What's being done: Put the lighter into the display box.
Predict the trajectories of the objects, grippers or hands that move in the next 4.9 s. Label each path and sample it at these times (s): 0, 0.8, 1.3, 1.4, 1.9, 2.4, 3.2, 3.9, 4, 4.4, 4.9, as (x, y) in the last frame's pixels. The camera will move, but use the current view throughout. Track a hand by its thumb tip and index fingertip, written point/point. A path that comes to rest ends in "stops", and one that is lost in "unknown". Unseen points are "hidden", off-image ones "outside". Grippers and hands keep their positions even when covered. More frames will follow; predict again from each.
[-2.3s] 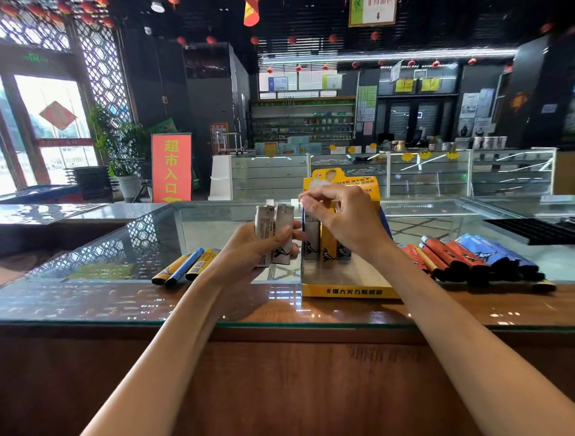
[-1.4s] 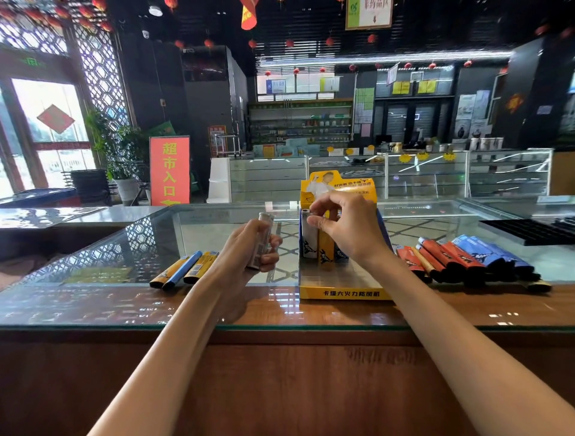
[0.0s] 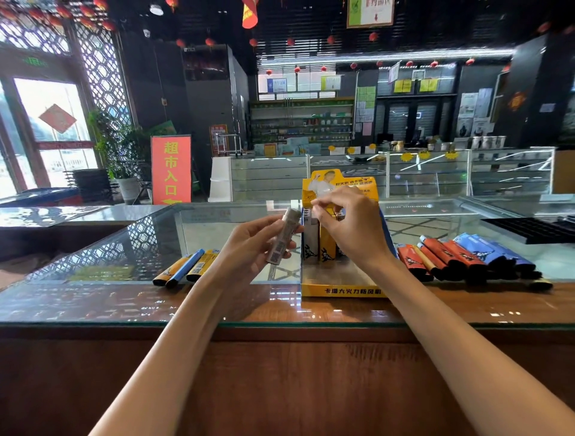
silver lighter: (283, 236) (320, 222) (312, 237) (311, 239) (312, 238) (314, 238) (314, 238) (314, 238) hidden hidden hidden
silver lighter: hidden hidden hidden hidden hidden hidden (253, 226) (285, 229) (295, 225) (293, 218) (326, 216)
yellow lighter: hidden hidden hidden hidden hidden hidden (236, 233) (268, 234) (277, 230) (273, 229) (263, 239)
left hand: (282, 223)/(295, 219) (247, 226)/(253, 218) (204, 231)/(213, 224) (194, 235)/(195, 232) (235, 263)/(196, 259) (224, 263)/(220, 265) (267, 241)/(256, 239) (305, 243)/(306, 240) (313, 241)/(316, 239) (308, 245)/(306, 240) (294, 226)/(295, 231)
right hand: (315, 204)/(314, 203) (324, 200)/(323, 192) (309, 221)/(308, 211) (309, 225)/(307, 214) (313, 228)/(311, 211) (331, 318)/(325, 310) (325, 316)/(325, 307) (331, 251)/(326, 245) (323, 218)/(321, 212) (293, 206)/(299, 198) (334, 200)/(334, 191)

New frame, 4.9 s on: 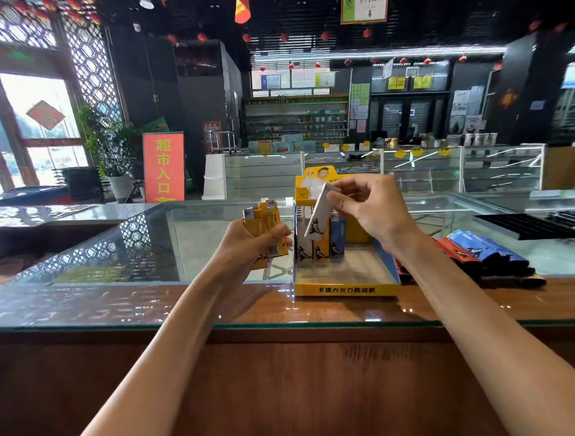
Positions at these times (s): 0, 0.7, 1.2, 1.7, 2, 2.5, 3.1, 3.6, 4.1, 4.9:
silver lighter: (319, 213) (303, 242) stops
yellow lighter: (275, 227) (277, 228) (288, 230) (299, 235) (303, 233) (322, 241) (321, 244) (321, 244) (321, 244) hidden
yellow lighter: (267, 232) (266, 234) (275, 232) (278, 236) (278, 236) (270, 233) (288, 238) (297, 242) (336, 237) (324, 242)
yellow lighter: (254, 237) (251, 239) (256, 240) (258, 244) (259, 243) (252, 240) (260, 245) (265, 249) (253, 242) (271, 237)
blue lighter: hidden hidden hidden hidden hidden hidden hidden (280, 247) (271, 243) (260, 238)
left hand: (286, 224)/(287, 229) (281, 224)/(288, 225) (289, 228)/(298, 225) (292, 234)/(298, 228) (293, 232)/(297, 229) (280, 221)/(285, 224) (294, 230)/(304, 234) (298, 231)/(313, 234) (281, 213)/(271, 241) (281, 225)/(281, 226)
right hand: (327, 197)/(327, 188) (303, 228)/(308, 214) (314, 209)/(313, 210) (303, 214)/(294, 209) (309, 213)/(305, 207) (326, 226)/(330, 214) (323, 208)/(318, 200) (305, 219)/(287, 216) (339, 222)/(343, 215) (325, 223)/(331, 217)

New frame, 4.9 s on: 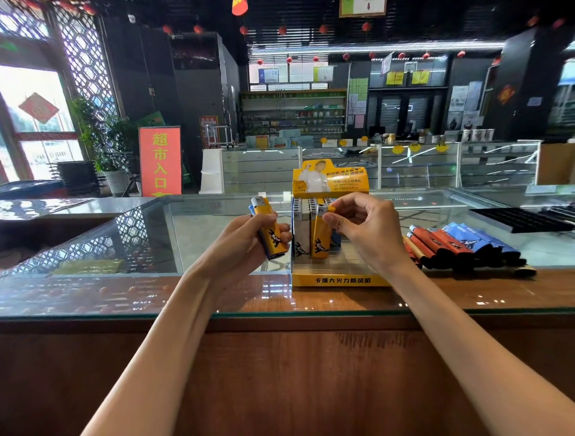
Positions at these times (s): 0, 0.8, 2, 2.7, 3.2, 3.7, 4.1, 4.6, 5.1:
yellow lighter: (269, 228) (287, 229) (320, 242) stops
blue lighter: (258, 229) (269, 230) (267, 229) (314, 235) (368, 208) (337, 228) stops
left hand: (278, 217)/(279, 218) (283, 217)/(302, 222) (273, 213)/(278, 212) (316, 221)/(339, 229) (311, 247)/(311, 245) (279, 291)/(274, 289) (280, 294)/(271, 290) (303, 275)/(301, 271) (463, 210)/(422, 232)
right hand: (323, 215)/(328, 208) (323, 203)/(327, 202) (314, 230)/(318, 215) (329, 213)/(315, 196) (377, 187)/(378, 186) (331, 211)/(343, 204) (332, 220)/(341, 207) (423, 206)/(422, 198) (535, 274)/(537, 265)

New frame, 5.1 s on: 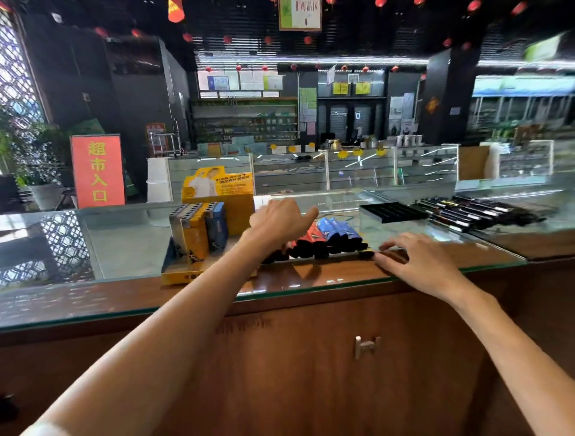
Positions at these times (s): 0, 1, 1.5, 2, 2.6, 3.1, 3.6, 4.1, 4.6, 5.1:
blue lighter: hidden hidden (302, 208) (242, 227) (226, 216) (211, 229) (210, 232) (188, 236) stops
red lighter: hidden hidden (285, 209) (225, 229) (137, 232) (144, 244) (152, 235) (158, 239) (236, 199) (234, 215)
red lighter: hidden hidden (278, 210) (215, 232) (125, 236) (135, 248) (138, 247) (143, 251) stops
left hand: (316, 206)/(290, 227) (310, 232)/(306, 238) (309, 212)/(296, 222) (246, 228)/(253, 235) (159, 222)/(156, 237) (151, 229)/(158, 233) (147, 228)/(167, 229) (152, 233)/(174, 233) (148, 228)/(173, 231) (147, 228)/(173, 229)
right hand: (374, 255)/(381, 248) (373, 252)/(377, 244) (373, 255)/(376, 248) (256, 209)/(246, 214) (226, 204)/(232, 201) (221, 219)/(221, 211) (212, 227)/(221, 220) (162, 217)/(167, 214) (244, 188)/(246, 182) (233, 201)/(234, 195)

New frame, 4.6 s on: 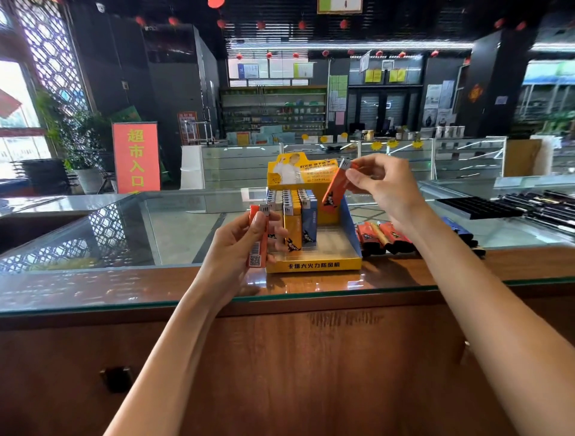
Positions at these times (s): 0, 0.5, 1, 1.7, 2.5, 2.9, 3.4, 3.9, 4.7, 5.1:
red lighter: (336, 187) (320, 205) (321, 207) hidden hidden hidden hidden hidden hidden hidden
red lighter: (257, 236) (259, 234) (263, 235) (298, 215) (324, 206) stops
left hand: (261, 214)/(281, 219) (264, 214)/(283, 216) (267, 225)/(287, 214) (304, 224)/(309, 198) (268, 272)/(254, 275) (266, 275)/(254, 277) (266, 274)/(256, 276) (380, 209)/(373, 221) (403, 230)/(366, 228) (397, 234)/(378, 228)
right hand: (347, 176)/(348, 170) (321, 189)/(322, 183) (325, 193)/(326, 187) (295, 194)/(301, 199) (325, 191)/(325, 182) (322, 197)/(323, 186) (325, 201)/(326, 187) (489, 226)/(491, 222) (484, 246)/(485, 241) (484, 245)/(484, 239)

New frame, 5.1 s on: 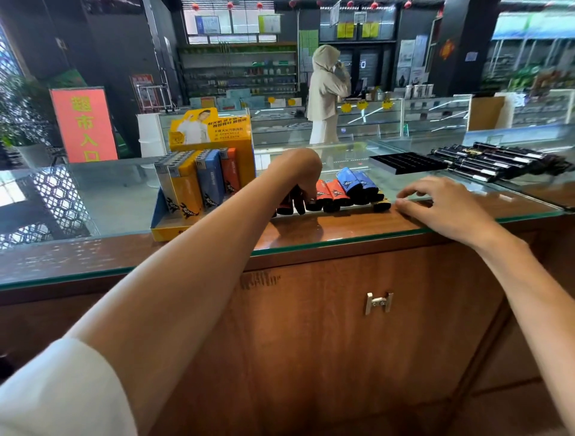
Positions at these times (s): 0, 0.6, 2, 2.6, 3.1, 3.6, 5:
tan lighter: hidden (312, 171) (215, 147) (222, 168) (244, 165) (245, 166) (217, 176)
red lighter: hidden (302, 157) (107, 181) (126, 183) (136, 181) (136, 184) (171, 175)
red lighter: hidden (290, 171) (116, 199) (118, 204) (121, 205) (122, 207) (150, 192)
left hand: (311, 192)/(295, 187) (320, 159)/(302, 156) (132, 168)/(139, 179) (126, 170)/(148, 183) (126, 170)/(155, 179) (128, 172)/(155, 182) (159, 165)/(188, 173)
right hand: (392, 197)/(396, 192) (393, 201)/(396, 197) (207, 126)/(221, 133) (215, 158)/(222, 151) (238, 158)/(242, 145) (239, 151)/(245, 136) (172, 150)/(174, 142)

